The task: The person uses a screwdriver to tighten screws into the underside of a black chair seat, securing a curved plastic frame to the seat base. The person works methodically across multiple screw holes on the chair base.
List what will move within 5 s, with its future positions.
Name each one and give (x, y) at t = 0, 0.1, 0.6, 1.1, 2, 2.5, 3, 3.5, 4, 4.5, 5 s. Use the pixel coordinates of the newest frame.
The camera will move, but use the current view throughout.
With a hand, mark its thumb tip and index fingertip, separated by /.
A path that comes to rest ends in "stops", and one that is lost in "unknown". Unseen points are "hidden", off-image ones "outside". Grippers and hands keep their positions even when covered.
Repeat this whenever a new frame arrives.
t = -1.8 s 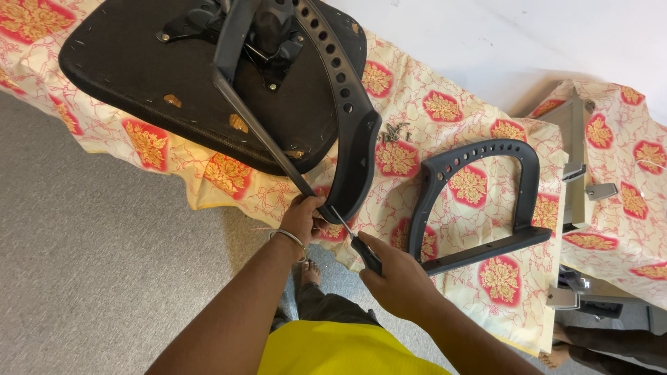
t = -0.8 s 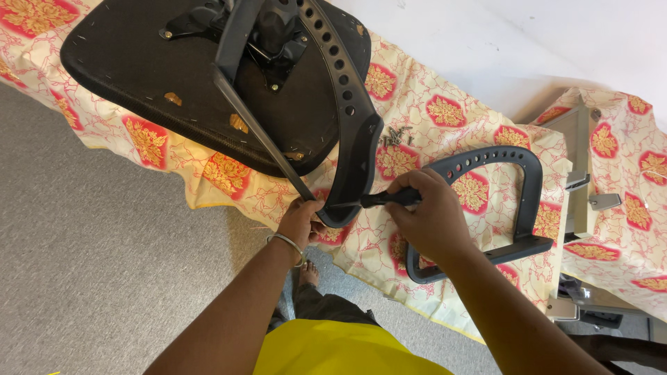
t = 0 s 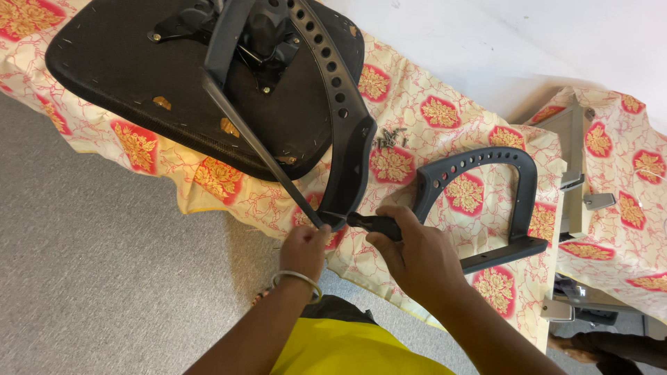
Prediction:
black-handled screwdriver: (363, 222) (363, 221) (363, 219) (364, 214) (362, 211) (361, 211) (358, 212) (357, 210) (349, 217) (348, 232) (341, 219)
left hand: (327, 224)/(322, 233) (338, 228)/(346, 237) (346, 205)/(361, 219) (349, 210)/(359, 218) (346, 206)/(357, 212) (342, 202)/(357, 211) (342, 201)/(353, 207) (327, 203)/(341, 228) (307, 194)/(317, 200) (311, 194)/(319, 201) (314, 194)/(324, 205)
right hand: (372, 238)/(384, 213) (373, 237)/(385, 213) (374, 237)/(372, 205) (383, 225)/(385, 205) (378, 222)/(386, 191) (369, 224)/(365, 187) (364, 226)/(360, 191) (358, 224)/(373, 197) (345, 233)/(353, 203) (335, 249)/(343, 224) (352, 234)/(345, 218)

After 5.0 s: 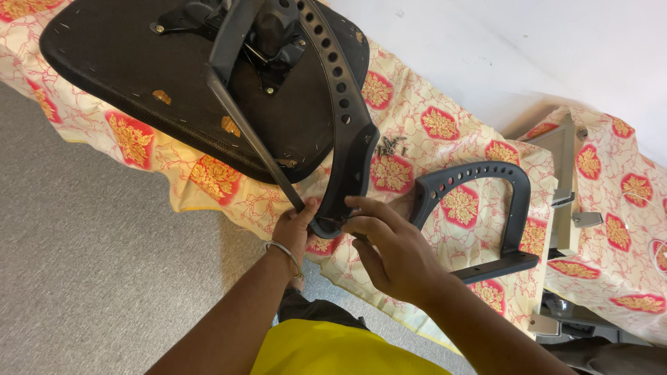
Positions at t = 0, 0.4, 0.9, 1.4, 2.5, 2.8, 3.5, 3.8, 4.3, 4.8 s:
black-handled screwdriver: (346, 226) (348, 223) (349, 235) (346, 225) (363, 219) (358, 224) (355, 228) (353, 226) (357, 223) (359, 228)
left hand: (313, 197)/(322, 209) (314, 198)/(320, 208) (315, 199)/(323, 205) (313, 201)/(317, 207) (317, 211)/(298, 204) (320, 212)/(300, 205) (318, 207)/(298, 203) (319, 209)/(299, 206) (320, 208)/(303, 208) (325, 213)/(329, 225)
right hand: (356, 242)/(350, 226) (350, 240)/(356, 227) (344, 248)/(355, 234) (354, 242)/(350, 225) (351, 234)/(372, 221) (347, 241)/(362, 210) (344, 242)/(356, 222) (343, 237)/(355, 220) (347, 227)/(352, 220) (352, 234)/(356, 223)

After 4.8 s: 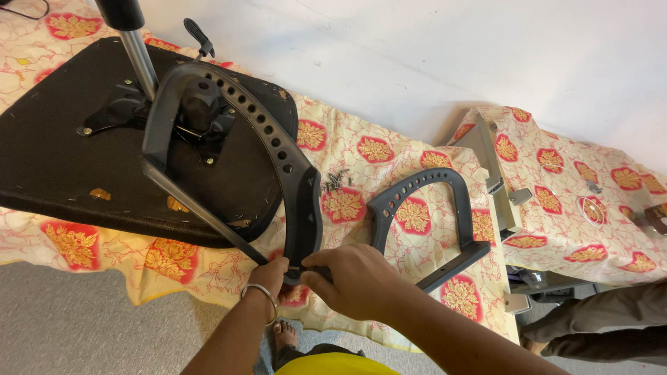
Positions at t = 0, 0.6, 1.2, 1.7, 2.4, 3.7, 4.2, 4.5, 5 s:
black-handled screwdriver: (312, 271) (305, 272) (315, 281) (315, 290) (310, 289) (315, 267) (295, 266) (293, 264) (309, 265)
left hand: (286, 259)/(293, 270) (283, 259)/(291, 263) (286, 258)/(292, 263) (295, 267)/(294, 261) (294, 265)/(289, 257) (291, 266)/(287, 255) (292, 271)/(283, 264) (292, 270)/(282, 262) (291, 273)/(277, 262)
right hand: (306, 280)/(308, 267) (320, 290)/(304, 272) (338, 301)/(319, 274) (331, 313)/(319, 277) (324, 316)/(316, 276) (326, 264)/(314, 264) (319, 289)/(299, 262) (322, 287)/(298, 262) (322, 278)/(314, 266)

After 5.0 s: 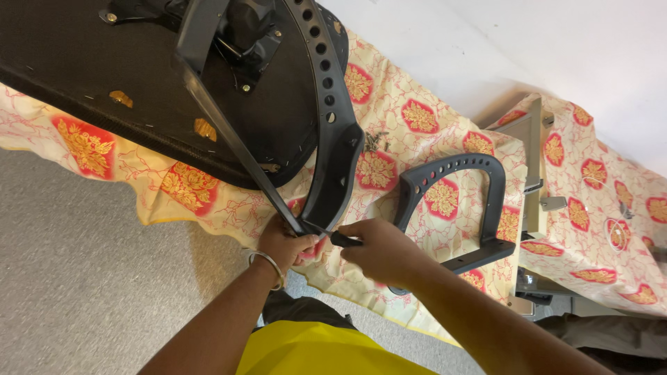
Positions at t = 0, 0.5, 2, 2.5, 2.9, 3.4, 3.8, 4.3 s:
right hand: (353, 257)/(343, 241) (368, 268)/(344, 242) (356, 234)/(345, 232) (361, 262)/(338, 233) (357, 241)/(349, 231) (363, 262)/(341, 233) (360, 247)/(347, 234) (369, 259)/(341, 233)

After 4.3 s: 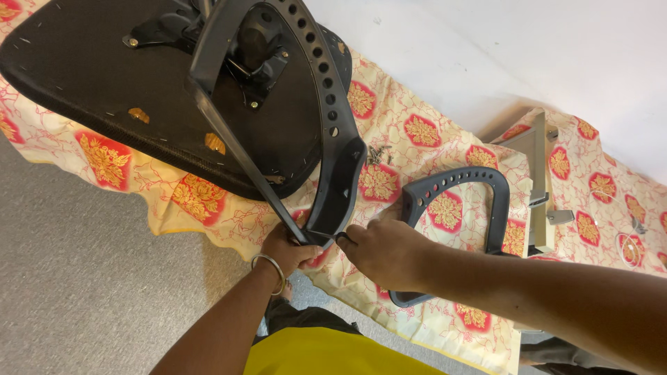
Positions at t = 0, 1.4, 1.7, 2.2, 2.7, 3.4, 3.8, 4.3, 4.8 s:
right hand: (370, 263)/(343, 237) (372, 242)/(360, 224) (371, 253)/(356, 230) (359, 231)/(350, 222) (373, 271)/(358, 247) (349, 273)/(335, 254) (365, 256)/(340, 236) (349, 262)/(339, 246) (358, 261)/(348, 238)

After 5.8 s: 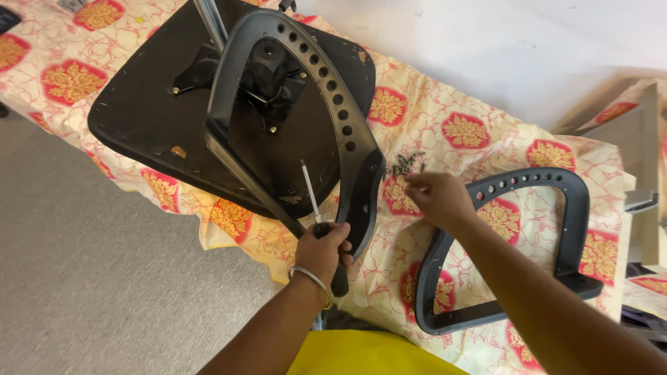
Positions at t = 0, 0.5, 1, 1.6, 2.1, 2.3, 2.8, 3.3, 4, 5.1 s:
black-handled screwdriver: (322, 229) (310, 226) (306, 228) (295, 228) (306, 209) (319, 202) (325, 188) (330, 189) (331, 190) (325, 194)
small dark screw: hidden hidden hidden (390, 162) (354, 224) (341, 227) (339, 220) (339, 217) hidden hidden
left hand: (346, 226)/(339, 230) (334, 220)/(327, 224) (330, 223)/(324, 228) (321, 225)/(314, 227) (331, 212)/(322, 210) (336, 212)/(334, 208) (335, 204)/(337, 210) (338, 204)/(340, 208) (337, 205)/(341, 205) (339, 193)/(340, 205)
right hand: (407, 190)/(408, 178) (374, 176)/(374, 170) (386, 176)/(382, 172) (393, 158)/(394, 159) (359, 221)/(360, 222) (349, 227)/(345, 226) (340, 220)/(339, 214) (340, 218)/(339, 211) (338, 214)/(337, 219) (344, 222)/(337, 218)

